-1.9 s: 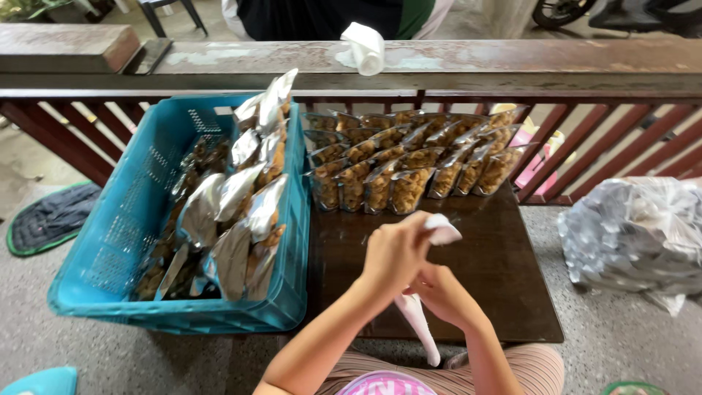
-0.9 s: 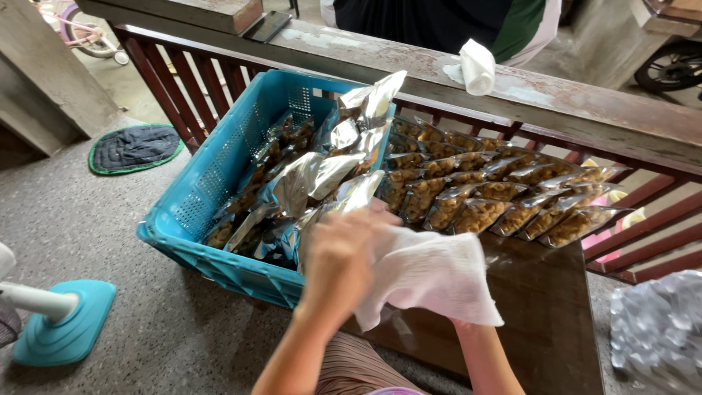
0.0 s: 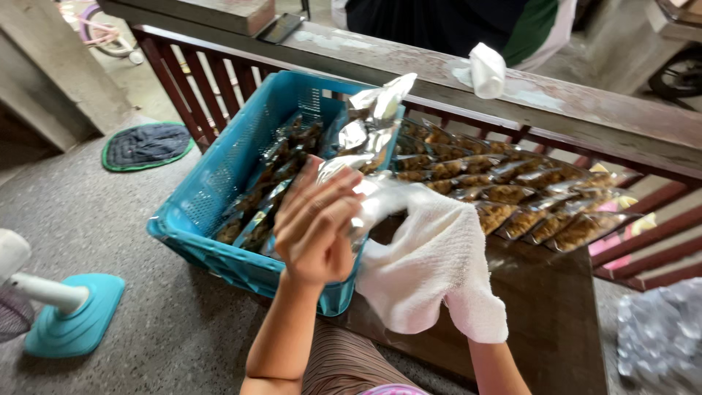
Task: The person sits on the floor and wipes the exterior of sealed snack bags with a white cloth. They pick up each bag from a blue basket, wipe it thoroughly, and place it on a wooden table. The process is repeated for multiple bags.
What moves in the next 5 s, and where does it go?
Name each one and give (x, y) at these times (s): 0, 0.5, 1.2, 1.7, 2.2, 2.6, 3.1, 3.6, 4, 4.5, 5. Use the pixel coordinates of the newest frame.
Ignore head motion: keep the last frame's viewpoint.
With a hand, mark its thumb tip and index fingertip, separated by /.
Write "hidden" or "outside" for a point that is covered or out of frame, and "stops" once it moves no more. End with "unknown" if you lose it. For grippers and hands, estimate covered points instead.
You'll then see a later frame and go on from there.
white cloth: (433, 261) (575, 393) outside (602, 390) outside outside outside outside (604, 382) (563, 385) (562, 321)
foil snack bag with clear front: (367, 211) (487, 380) outside outside outside outside outside (512, 376) (507, 378) (514, 341) (508, 299)
left hand: (349, 205)/(359, 199) (492, 302)/(492, 308) (539, 348)/(538, 337) (518, 346)/(534, 337) (534, 353)/(551, 345) (529, 343)/(539, 340) (537, 356)/(554, 347) (519, 318)/(531, 317) (527, 323)/(544, 322) (511, 265)/(511, 256) (497, 273)/(513, 284)
right hand: (440, 255)/(434, 234) (549, 353)/(550, 336) (588, 370)/(576, 349) (551, 354)/(546, 336) (562, 366)/(561, 346) (616, 378)/(609, 362) (583, 381)/(579, 359) (571, 384)/(573, 357) (541, 369)/(552, 324) (566, 322)/(541, 303) (509, 322)/(514, 306)

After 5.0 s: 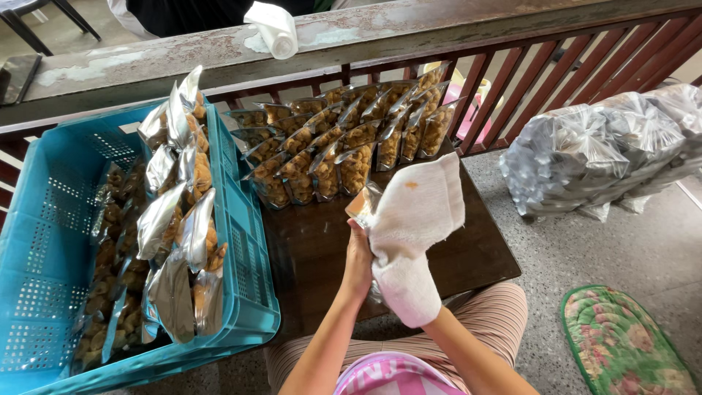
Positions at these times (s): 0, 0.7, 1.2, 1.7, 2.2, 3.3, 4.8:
white cloth: (415, 230) (407, 259) (392, 273) (419, 303) (427, 296) (389, 294) (424, 244)
foil snack bag with clear front: (373, 236) (371, 256) (339, 231) (361, 231) (369, 247) (355, 229) (388, 217)
left hand: (350, 221)/(380, 216) (362, 238)/(369, 211) (326, 224)/(327, 214) (311, 214)/(354, 204) (331, 233)/(333, 206) (333, 250)/(348, 205) (379, 194)/(382, 181)
right hand: (379, 257)/(376, 241) (363, 258)/(367, 233) (368, 265)/(364, 221) (394, 280)/(417, 235) (403, 300)/(404, 292) (347, 287)/(376, 242) (394, 210)/(415, 184)

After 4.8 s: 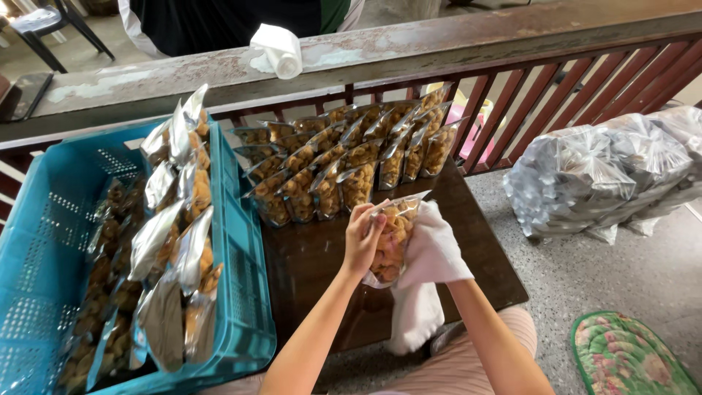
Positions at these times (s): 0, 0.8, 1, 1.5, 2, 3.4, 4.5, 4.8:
white cloth: (428, 269) (413, 222) (407, 236) (377, 311) (288, 306) (428, 316) (400, 297) (404, 288)
foil snack bag with clear front: (391, 239) (397, 178) (389, 180) stops
foil snack bag with clear front: (162, 324) (162, 324) (162, 324) (162, 324) (138, 316) (363, 346) (378, 351) (381, 350)
left hand: (381, 217)/(384, 203) (382, 186)/(378, 173) (385, 208)/(379, 197) (255, 248)/(251, 246) (185, 341)/(140, 312) (334, 292)/(340, 294) (375, 299)/(371, 289) (376, 301)/(372, 291)
right hand: (396, 234)/(418, 208) (397, 184)/(415, 167) (385, 232)/(396, 210) (364, 286)/(367, 263) (260, 322)/(256, 294) (410, 291)/(408, 281) (396, 297)/(403, 275) (418, 302)/(416, 295)

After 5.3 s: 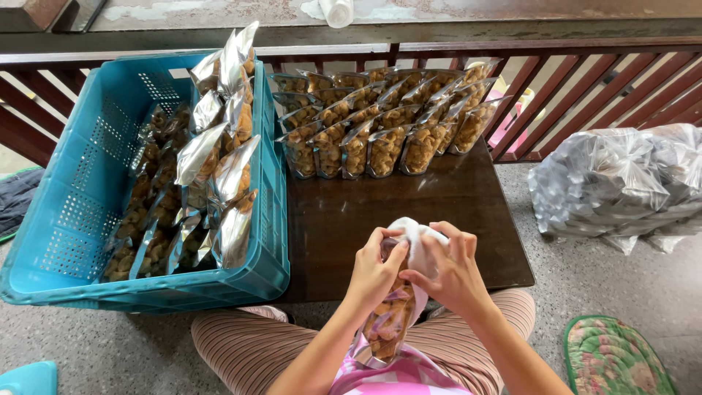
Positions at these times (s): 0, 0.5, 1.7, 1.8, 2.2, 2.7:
white cloth: (417, 250) (421, 246) (402, 228) (410, 231) (394, 207) (405, 208)
foil snack bag with clear front: (391, 302) (392, 299) (376, 273) (374, 267) (377, 250) (383, 248)
left hand: (403, 245)/(400, 240) (411, 237)/(406, 236) (374, 216)/(386, 208) (372, 219)/(385, 211) (375, 206)/(384, 190) (384, 208)/(394, 192)
right hand: (408, 273)/(423, 241) (417, 263)/(421, 238) (392, 226)/(399, 215) (394, 220)/(403, 213) (402, 220)/(390, 206) (415, 217)/(396, 203)

